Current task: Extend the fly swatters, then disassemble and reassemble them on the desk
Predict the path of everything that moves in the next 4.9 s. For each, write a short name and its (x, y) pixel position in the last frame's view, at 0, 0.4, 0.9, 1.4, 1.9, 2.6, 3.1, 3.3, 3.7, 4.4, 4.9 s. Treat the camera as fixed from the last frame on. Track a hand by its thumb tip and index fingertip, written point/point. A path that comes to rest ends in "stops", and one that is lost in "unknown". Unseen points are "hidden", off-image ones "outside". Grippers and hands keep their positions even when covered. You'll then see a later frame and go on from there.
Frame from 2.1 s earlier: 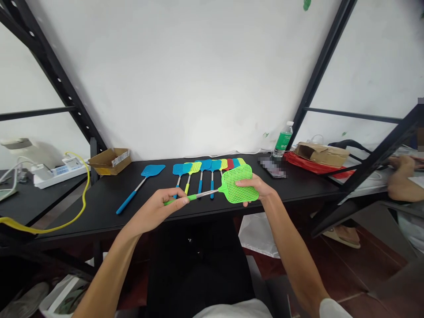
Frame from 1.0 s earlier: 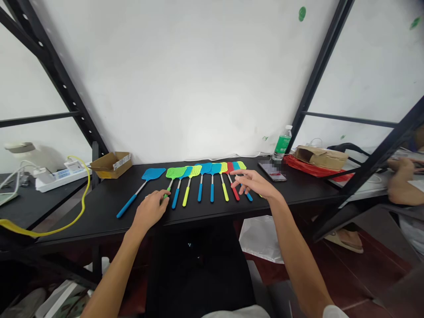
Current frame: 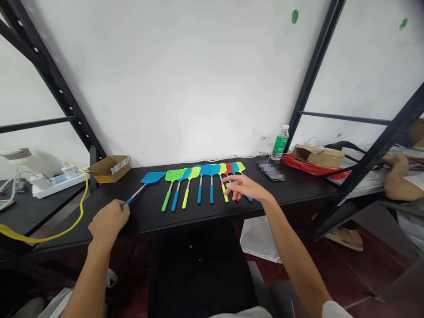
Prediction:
blue fly swatter: (141, 189) (144, 173) (218, 179) (221, 180) (219, 182) (219, 190) (217, 181) (216, 180) (217, 182) (214, 180) (210, 180)
left hand: (127, 206)/(124, 207) (130, 193)/(128, 193) (192, 199)/(190, 197) (194, 202)/(196, 200) (201, 205)/(200, 202) (204, 205)/(204, 223) (185, 202)/(182, 207) (182, 202)/(177, 202) (188, 202)/(186, 202) (168, 199)/(167, 206) (172, 199)/(170, 195)
right hand: (227, 184)/(221, 183) (227, 183)/(221, 181) (229, 170)/(218, 176) (224, 175)/(221, 177) (221, 177)/(217, 179) (224, 175)/(221, 180) (237, 164)/(233, 168) (228, 168)/(218, 174) (230, 168)/(221, 178) (254, 157)/(246, 166) (244, 160)/(234, 167)

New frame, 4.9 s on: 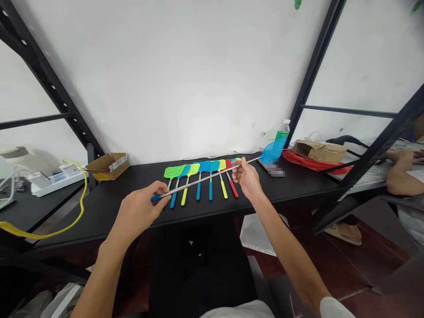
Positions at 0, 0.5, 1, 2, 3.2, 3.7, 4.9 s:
blue fly swatter: (208, 178) (207, 182) (207, 181) (194, 176) (164, 180) (169, 178) (164, 184)
left hand: (170, 196)/(168, 193) (179, 199)/(177, 197) (171, 200)/(171, 197) (130, 191)/(129, 180) (99, 185)/(98, 189) (86, 185)/(94, 189) unknown
right hand: (244, 156)/(233, 164) (233, 163)/(224, 172) (244, 157)/(235, 167) (257, 155)/(251, 163) (257, 159)/(254, 161) (268, 158)/(263, 159) (286, 160)/(285, 156)

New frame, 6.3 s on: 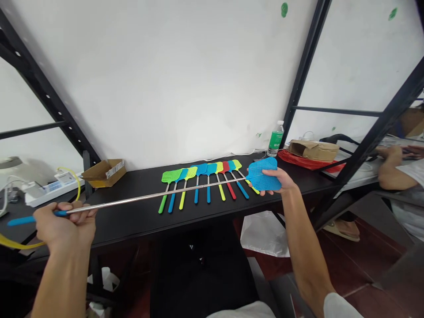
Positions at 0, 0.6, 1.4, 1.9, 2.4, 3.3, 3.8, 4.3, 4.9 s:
blue fly swatter: (152, 196) (150, 197) (171, 192) (191, 186) (195, 191) (155, 168) (159, 185) (161, 189) (158, 190)
yellow-green fly swatter: (185, 185) (185, 185) (185, 185) (185, 185) (185, 185) (185, 185) (185, 185) (185, 185) (173, 189)
blue fly swatter: (197, 182) (197, 182) (197, 182) (197, 182) (197, 182) (197, 182) (197, 182) (197, 182) (179, 186)
blue fly swatter: (209, 182) (209, 182) (209, 182) (209, 182) (209, 182) (209, 182) (209, 182) (209, 182) (183, 186)
yellow-green fly swatter: (219, 180) (219, 180) (219, 180) (219, 180) (219, 180) (219, 180) (219, 180) (219, 180) (184, 188)
red fly swatter: (227, 180) (227, 180) (227, 180) (227, 180) (227, 180) (227, 180) (227, 180) (225, 180) (185, 189)
blue fly swatter with detachable head: (232, 165) (232, 165) (232, 165) (232, 165) (232, 165) (232, 165) (232, 165) (230, 166) (185, 171)
yellow-green fly swatter with detachable head: (237, 164) (237, 164) (237, 164) (237, 164) (237, 164) (237, 164) (237, 164) (215, 168) (188, 173)
left hand: (68, 204)/(64, 211) (72, 202)/(69, 210) (124, 189)/(129, 200) (113, 186)/(116, 187) (148, 206)/(147, 203) (138, 191)/(145, 184) (150, 203)/(157, 197) (159, 205)/(163, 198) (170, 203)/(168, 195)
right hand: (261, 172)/(248, 170) (250, 177)/(240, 174) (232, 182)/(218, 177) (246, 179)/(235, 179) (247, 179)/(242, 183) (237, 169)/(231, 166) (240, 174)/(240, 171) (229, 183)/(229, 179) (187, 195)/(186, 188)

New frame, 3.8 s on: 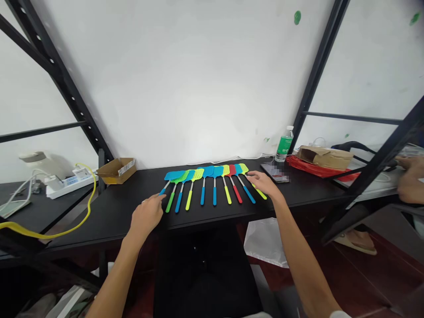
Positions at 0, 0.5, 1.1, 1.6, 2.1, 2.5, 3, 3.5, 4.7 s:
blue fly swatter: (168, 184) (169, 188) (168, 188) (152, 193) (151, 193) (143, 194) stops
green fly swatter: (174, 188) (173, 189) (170, 189) (157, 192) (157, 193) (150, 193) stops
blue fly swatter: (182, 188) (182, 188) (176, 188) (161, 191) (162, 191) (154, 192) stops
yellow-green fly swatter: (191, 186) (191, 186) (179, 189) (164, 190) (165, 190) (157, 192) stops
blue fly swatter: (204, 184) (204, 184) (185, 187) (171, 189) (170, 189) (164, 189) stops
blue fly swatter: (215, 184) (215, 184) (189, 186) (175, 188) (174, 188) (167, 189) stops
yellow-green fly swatter: (225, 183) (225, 183) (190, 188) (177, 191) (176, 190) (170, 189) stops
red fly swatter: (233, 183) (231, 182) (191, 189) (179, 190) (179, 190) (173, 190) stops
blue fly swatter with detachable head: (238, 169) (237, 169) (192, 171) (177, 172) stops
yellow-green fly swatter with detachable head: (244, 168) (222, 171) (193, 174) (178, 177) (188, 175) (200, 167) (231, 152) (242, 145) (206, 166)
silver telescopic rod: hidden hidden hidden hidden hidden hidden hidden (228, 172) (219, 204)
left hand: (158, 201)/(165, 196) (167, 203)/(171, 197) (177, 202)/(176, 194) (186, 206)/(179, 192) (188, 208)/(187, 197) (177, 208)/(177, 198) (213, 191)/(213, 191) (213, 199)/(209, 205) (204, 187)/(207, 187)
right hand: (247, 177)/(247, 174) (236, 186)/(235, 181) (194, 195)/(193, 188) (186, 193)/(184, 185) (189, 189)/(191, 190) (203, 182)/(204, 183) (222, 161)/(220, 167) (238, 153)/(232, 158) (211, 182)/(215, 188)

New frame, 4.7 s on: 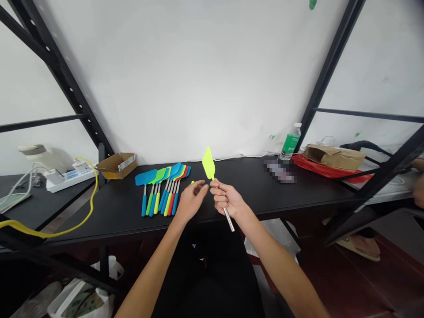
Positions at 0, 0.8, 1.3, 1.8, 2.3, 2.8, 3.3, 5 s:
blue fly swatter with detachable head: (177, 169) (177, 169) (177, 169) (177, 169) (176, 169) (207, 161) (256, 158) (165, 162)
yellow-green fly swatter with detachable head: (209, 163) (173, 176) (186, 173) (238, 174) (239, 179) (254, 180) stops
silver telescopic rod: (225, 209) (213, 189) (210, 187) (192, 191) stops
silver telescopic rod: hidden hidden hidden hidden hidden hidden (236, 180) (213, 196)
left hand: (206, 186)/(209, 185) (182, 181)/(187, 186) (196, 181)/(201, 186) (186, 197)/(183, 201) (182, 203)/(175, 206) (195, 200)/(190, 205) (213, 207)/(214, 227) (176, 175)/(177, 177)
right hand: (214, 180)/(218, 187) (210, 181)/(211, 171) (211, 177)/(213, 169) (242, 175)/(247, 163) (242, 179)/(243, 174) (211, 180)/(207, 183) (245, 160)/(241, 168) (204, 180)/(203, 182)

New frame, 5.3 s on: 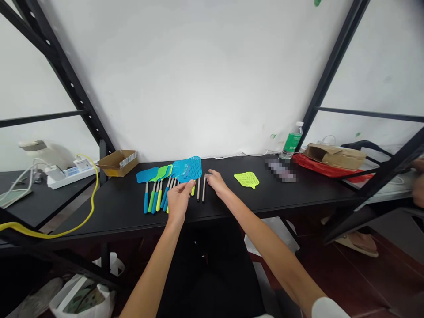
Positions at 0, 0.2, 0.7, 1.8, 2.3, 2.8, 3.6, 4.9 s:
red fly swatter: (177, 186) (177, 186) (177, 186) (199, 179) (222, 172) (238, 177) (223, 177) (227, 175)
blue fly swatter with detachable head: (187, 169) (199, 172) (243, 175) (247, 179) stops
yellow-green handle grip: (193, 190) (193, 190) (193, 190) (193, 190) (193, 190) (193, 190) (202, 183) hidden
blue handle grip: hidden hidden (182, 184) (182, 184) (182, 184) (192, 169) hidden hidden
left hand: (194, 181)/(196, 184) (204, 185)/(205, 189) (182, 196)/(174, 200) (198, 198)/(192, 203) (196, 182)/(205, 178) (194, 172)/(192, 171) (199, 184)/(201, 180) (200, 187)/(200, 181)
right hand: (204, 175)/(204, 169) (209, 169)/(206, 170) (249, 174)/(250, 167) (198, 176)/(199, 178) (220, 166)/(219, 166) (233, 171)/(230, 173) (215, 176)/(214, 178) (222, 170)/(221, 172)

